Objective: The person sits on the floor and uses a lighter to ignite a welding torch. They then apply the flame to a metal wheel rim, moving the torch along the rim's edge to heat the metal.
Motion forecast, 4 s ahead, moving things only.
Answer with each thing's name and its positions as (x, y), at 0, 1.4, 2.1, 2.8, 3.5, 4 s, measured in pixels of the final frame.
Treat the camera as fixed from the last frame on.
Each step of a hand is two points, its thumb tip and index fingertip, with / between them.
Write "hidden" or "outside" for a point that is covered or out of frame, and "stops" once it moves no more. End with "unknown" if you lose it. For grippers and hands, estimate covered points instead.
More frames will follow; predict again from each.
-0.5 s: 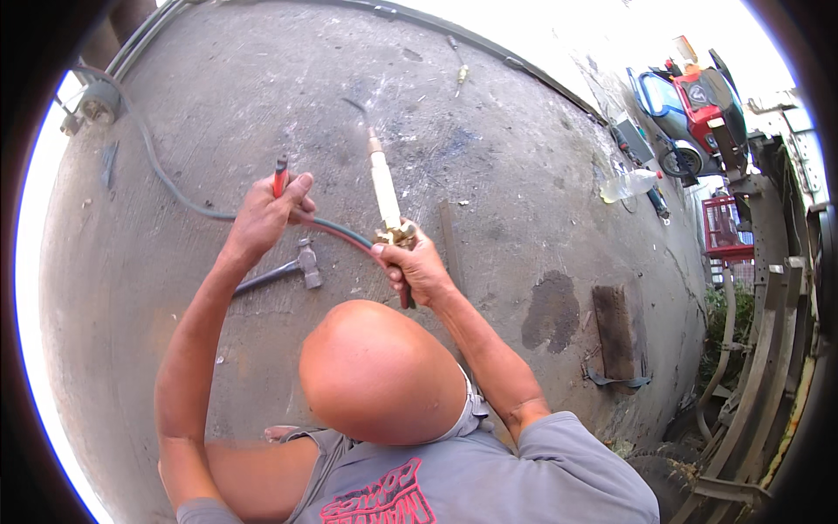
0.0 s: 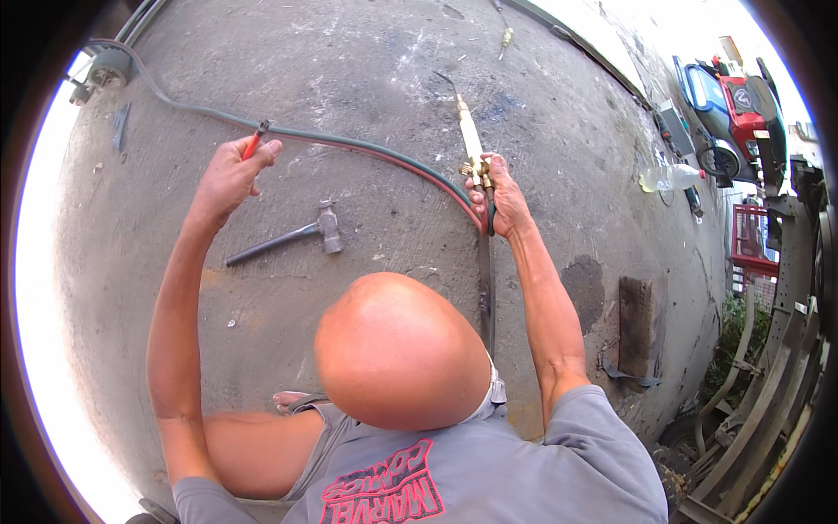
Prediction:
brass welding torch with hose: (470, 138) (385, 129) stops
red lighter: (254, 143) hidden hidden hidden (161, 284) hidden
ball-peen hammer with dark handle: (289, 237) (289, 237) (289, 237) (323, 254) (352, 240) (325, 206)
left hand: (283, 141)/(268, 166) (339, 241)/(321, 255) (298, 253)/(285, 263) (226, 191)/(201, 240) (186, 283)/(164, 303) (296, 404)/(302, 424)
right hand: (498, 155)/(483, 160) (327, 221)/(325, 194) (304, 238)/(314, 223) (328, 223)/(317, 214) (372, 269)/(367, 239) (324, 235)/(313, 217)

